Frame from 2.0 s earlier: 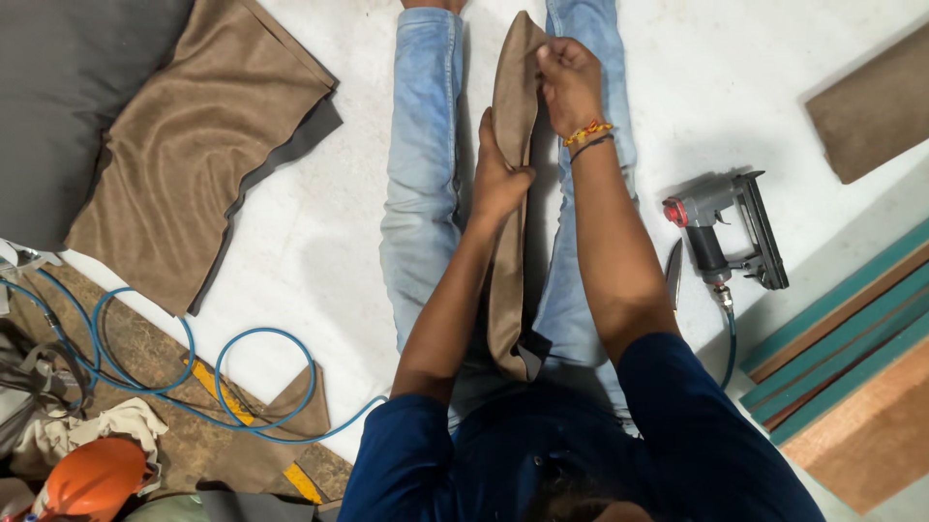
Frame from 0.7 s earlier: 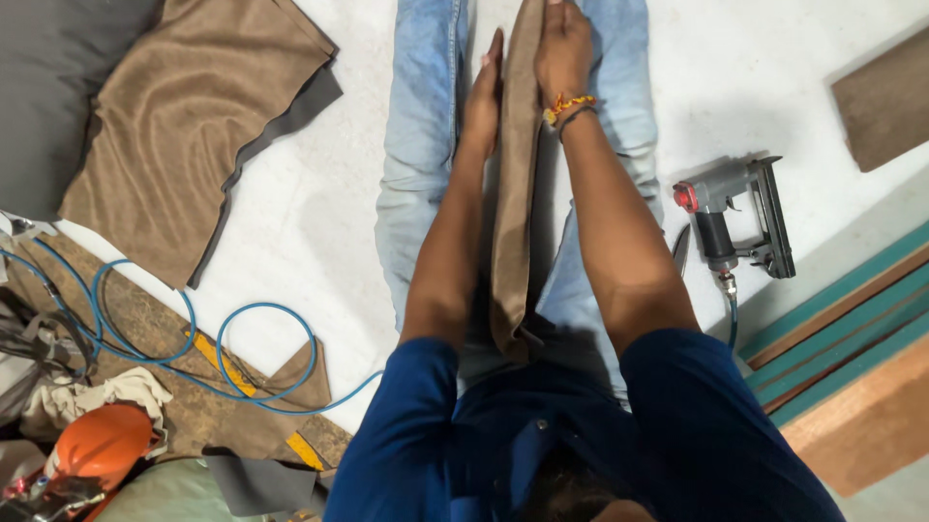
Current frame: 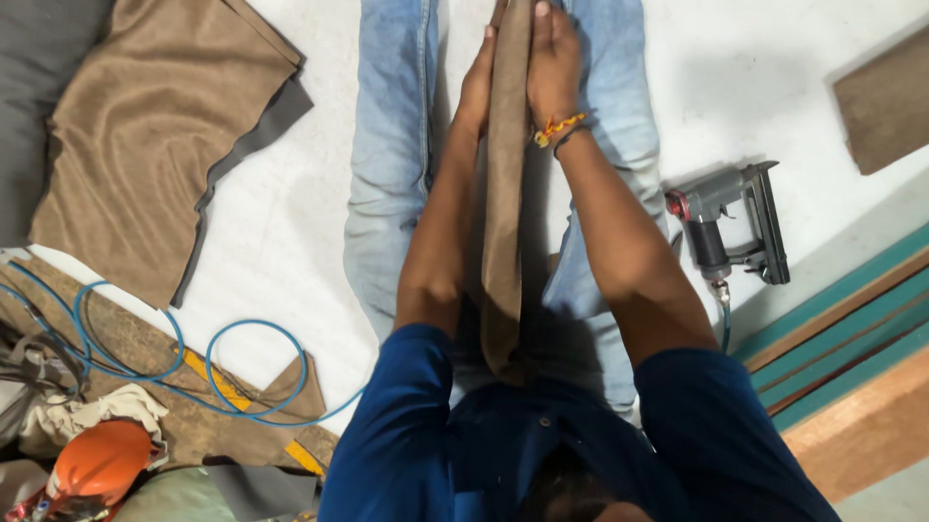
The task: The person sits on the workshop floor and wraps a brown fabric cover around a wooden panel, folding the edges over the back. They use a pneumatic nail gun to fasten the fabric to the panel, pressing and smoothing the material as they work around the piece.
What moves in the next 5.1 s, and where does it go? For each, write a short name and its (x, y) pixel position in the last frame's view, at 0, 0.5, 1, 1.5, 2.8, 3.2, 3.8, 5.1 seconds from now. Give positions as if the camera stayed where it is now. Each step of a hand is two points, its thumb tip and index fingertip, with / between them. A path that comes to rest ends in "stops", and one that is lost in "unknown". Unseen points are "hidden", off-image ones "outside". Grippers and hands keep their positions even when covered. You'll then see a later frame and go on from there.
wooden panel wrapped in brown fabric: (507, 167) (503, 183) (498, 182) (503, 187) (509, 191) (512, 187) (510, 188) (503, 179)
grey and red pneumatic nail gun: (724, 215) (724, 215) (724, 215) (726, 207) (585, 39) (619, 28) (578, 47) (734, 81)
left hand: (486, 16)/outside (522, 69)/(521, 36) (482, 80)/(477, 39) (477, 70)/(475, 45) (490, 76)/(494, 42) (493, 70)/(494, 33) (500, 64)/(483, 48) (479, 52)/(519, 48)

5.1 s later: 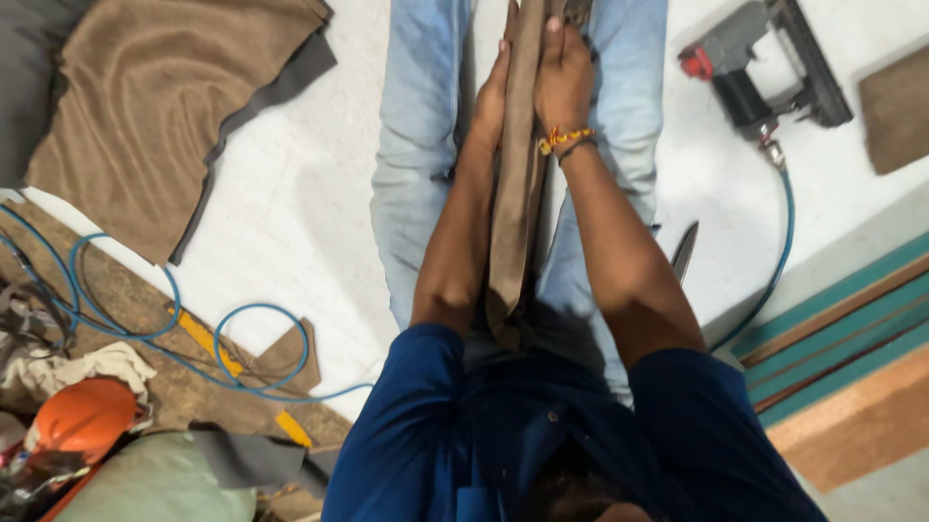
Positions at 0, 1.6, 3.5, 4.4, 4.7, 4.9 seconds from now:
grey and red pneumatic nail gun: (758, 61) (823, 112) hidden (738, 76) stops
left hand: (504, 18)/(542, 20) (490, 81)/(485, 39) (528, 80)/(498, 37) (541, 196)/(507, 115) (503, 55)/(517, 39) (511, 69)/(542, 64)
right hand: (556, 21)/(547, 27) (709, 97)/(734, 83) unknown

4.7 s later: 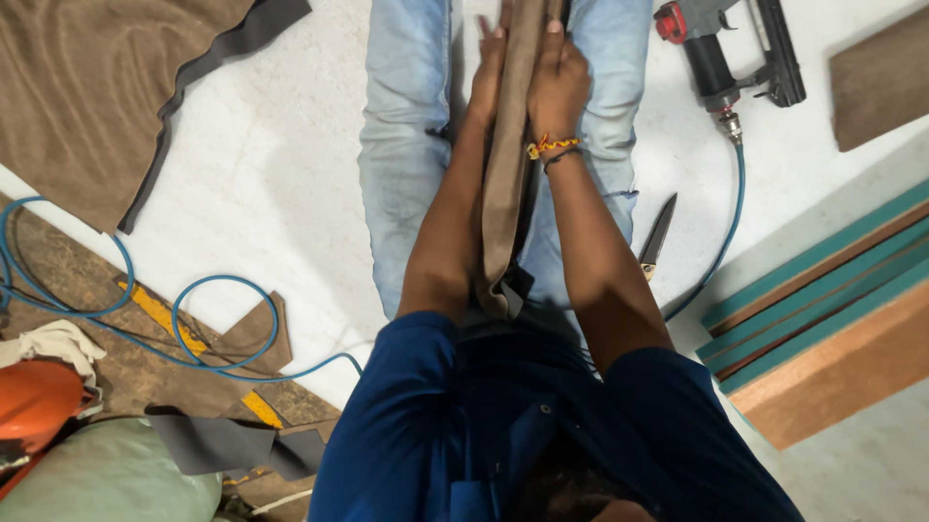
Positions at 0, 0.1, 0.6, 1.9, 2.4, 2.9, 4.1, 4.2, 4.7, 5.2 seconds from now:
wooden panel wrapped in brown fabric: (509, 133) (507, 134) (505, 142) (505, 137) (506, 134) (505, 138) (513, 135) (514, 137) (517, 138) (527, 93)
grey and red pneumatic nail gun: (726, 36) (726, 36) (726, 36) (776, 82) (673, 74) (561, 61) (588, 57) (678, 42) (720, 81) (725, 115)
left hand: (492, 8)/outside (500, 25)/(530, 24) (510, 50)/(505, 3) (479, 75)/(482, 27) (487, 73)/(484, 18) (494, 76)/(481, 17) (520, 85)/(492, 18) (531, 89)/(496, 24) (521, 206)/(489, 128) (518, 123)/(502, 73)
right hand: (558, 22)/(540, 58) (555, 25)/(537, 55) (541, 30)/(537, 65) (674, 74)/(706, 60) (668, 83)/(670, 63) (571, 83)/(570, 73) (603, 89)/(613, 52) (671, 72)/(702, 15) (692, 120)/(715, 94) (551, 78)/(538, 105)

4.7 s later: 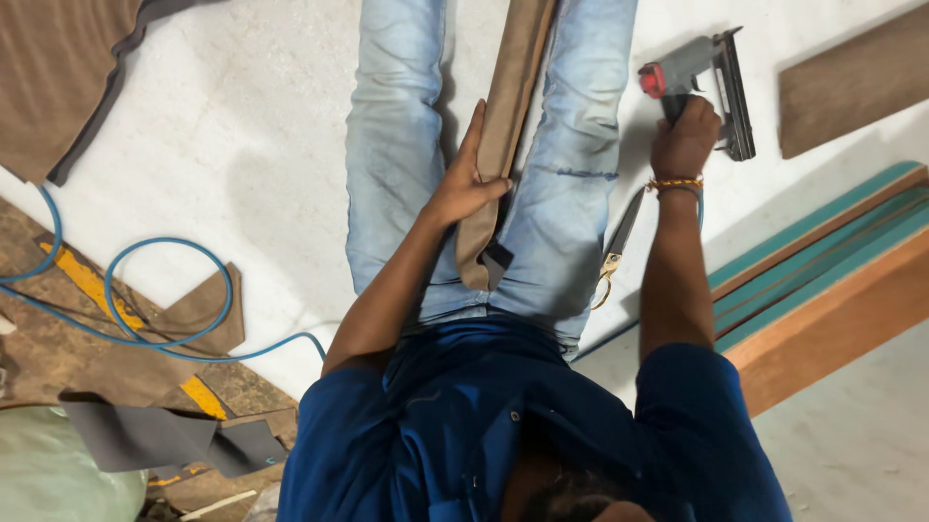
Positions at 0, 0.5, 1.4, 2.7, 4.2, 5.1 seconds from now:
wooden panel wrapped in brown fabric: (507, 116) (520, 71) (495, 139) (465, 221) (453, 232) (461, 202)
grey and red pneumatic nail gun: (694, 84) (700, 111) (700, 111) (700, 111) (700, 111) (718, 67)
left hand: (506, 184)/(479, 104) (509, 99)/(496, 50) (493, 291)/(451, 201) (482, 296)/(440, 253) (461, 308)/(407, 250) (463, 285)/(418, 245)
right hand: (665, 122)/(687, 98) (545, 57)/(528, 85) (532, 205)/(502, 210) (490, 322)/(510, 326) (464, 290)/(461, 290) (669, 101)/(716, 66)

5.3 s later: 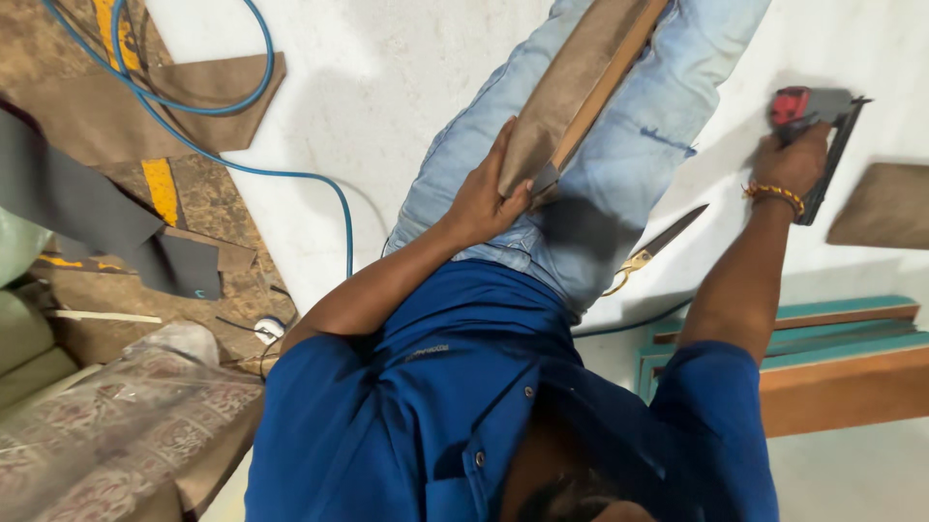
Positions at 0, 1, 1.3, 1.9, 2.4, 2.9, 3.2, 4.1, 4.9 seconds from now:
wooden panel wrapped in brown fabric: (581, 87) (563, 105) (566, 104) (571, 99) (595, 45) (582, 12) (593, 16) (603, 14) (591, 10)
grey and red pneumatic nail gun: (816, 123) (574, 222) (560, 221) (775, 195) (746, 162) stops
left hand: (528, 185)/(508, 118) (508, 189)/(495, 113) (527, 180)/(507, 136) (540, 185)/(517, 115) (495, 87)/(543, 60) outside (575, 25)/outside (601, 34)/outside outside
right hand: (770, 134)/(826, 111) (565, 260)/(578, 226) (553, 260)/(559, 226) (733, 226)/(778, 202) (723, 158)/(740, 146) (591, 44)/(605, 4) (593, 46)/(604, 15) outside/(625, 10) outside

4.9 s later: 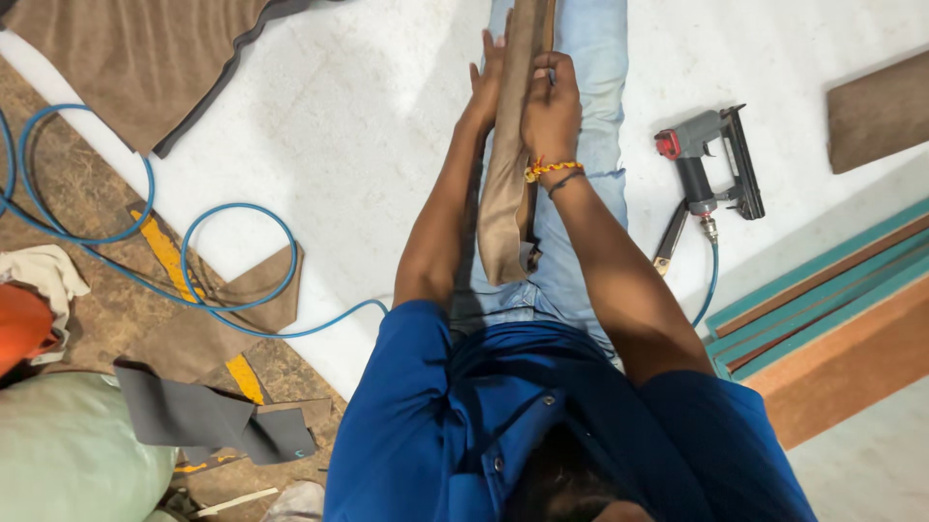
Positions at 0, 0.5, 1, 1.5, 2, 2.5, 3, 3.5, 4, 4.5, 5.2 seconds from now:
wooden panel wrapped in brown fabric: (512, 109) (506, 131) (505, 128) (509, 158) (511, 154) (505, 158) (500, 167) (502, 164) (514, 128) (511, 115) (515, 159)
grey and red pneumatic nail gun: (707, 155) (707, 155) (707, 155) (707, 155) (703, 152) (674, 134) (593, 123) (606, 108) (733, 75) (721, 132) (684, 159)
left hand: (513, 29)/outside (515, 71)/(525, 29) (508, 59)/(510, 18) (504, 109)/(502, 61) (501, 102)/(494, 60) (495, 108)/(490, 83) (497, 108)/(487, 81) (495, 112)/(483, 78) (511, 103)/(482, 43) (451, 207)/(490, 193) (532, 266)/(482, 188)
right hand: (541, 70)/(537, 62) (538, 82)/(532, 67) (531, 90)/(527, 73) (532, 102)/(539, 97) (660, 189)/(691, 172) (684, 149)/(675, 128) (589, 139)/(587, 128) (598, 102)/(598, 124) (706, 113)/(730, 93) (679, 135)/(692, 130) (514, 191)/(525, 171)

